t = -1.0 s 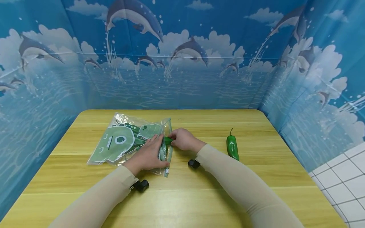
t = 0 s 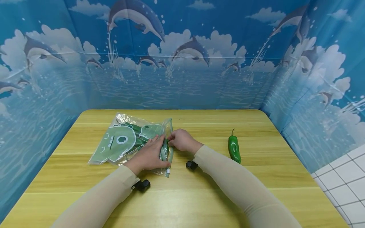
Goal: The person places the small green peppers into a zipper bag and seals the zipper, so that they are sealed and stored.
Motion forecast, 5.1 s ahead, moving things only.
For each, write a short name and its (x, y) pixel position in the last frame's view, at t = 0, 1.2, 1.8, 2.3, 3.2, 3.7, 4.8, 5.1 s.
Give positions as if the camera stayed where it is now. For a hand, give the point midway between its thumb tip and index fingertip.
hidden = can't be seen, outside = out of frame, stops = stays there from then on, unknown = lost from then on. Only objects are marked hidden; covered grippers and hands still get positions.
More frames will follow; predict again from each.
right hand: (173, 143) (183, 133) (205, 133) (218, 134) (233, 140) (235, 141) (239, 145) (239, 145)

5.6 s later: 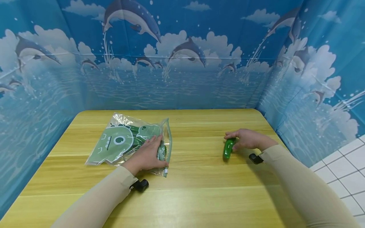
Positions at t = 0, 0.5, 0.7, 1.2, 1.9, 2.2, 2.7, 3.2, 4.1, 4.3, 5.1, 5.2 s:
small green pepper: (229, 148) (225, 147) (224, 146) (222, 146) (222, 146) (222, 146) (222, 146) (222, 146) (198, 137) (193, 137) (179, 136) (178, 136)
right hand: (233, 144) (232, 145) (230, 146) (228, 146) (229, 147) (228, 147) (228, 147) (228, 146) (206, 138) (202, 137) (188, 138) (187, 137)

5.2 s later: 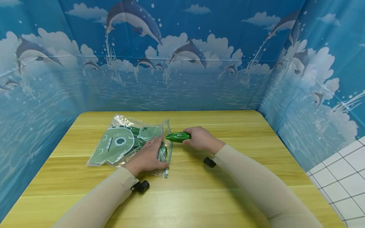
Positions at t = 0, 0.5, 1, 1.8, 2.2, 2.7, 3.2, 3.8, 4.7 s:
small green pepper: (179, 137) (176, 137) (175, 138) (174, 139) (171, 139) (171, 140) (170, 140) stops
right hand: (187, 138) (184, 139) (184, 140) (183, 141) (181, 143) (181, 144) (179, 142) (176, 142) (175, 142)

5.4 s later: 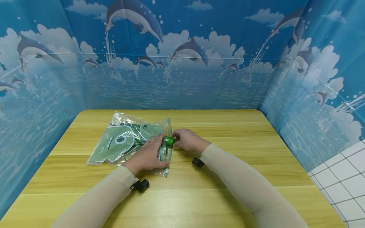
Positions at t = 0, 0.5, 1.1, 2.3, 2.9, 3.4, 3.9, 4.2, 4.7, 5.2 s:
right hand: (178, 142) (177, 141) (175, 139) (171, 139) (178, 142) (176, 142) (177, 144) (176, 142) (173, 143) (171, 142)

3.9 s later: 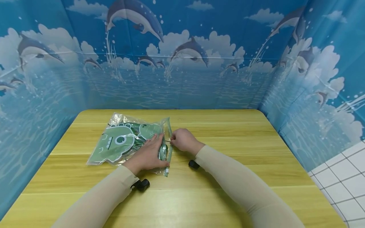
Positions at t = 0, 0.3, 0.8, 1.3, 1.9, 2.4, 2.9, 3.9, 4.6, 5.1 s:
right hand: (177, 143) (176, 142) (173, 143) (171, 142) (170, 143) (174, 142) (177, 140) (182, 139) stops

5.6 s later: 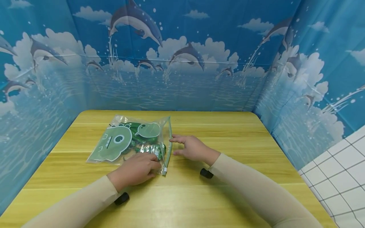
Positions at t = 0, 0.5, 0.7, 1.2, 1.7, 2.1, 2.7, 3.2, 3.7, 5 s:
left hand: (163, 173) (166, 171) (165, 170) (164, 168) (164, 160) (163, 155) stops
right hand: (177, 146) (177, 148) (176, 149) (174, 149) (171, 151) (168, 153) stops

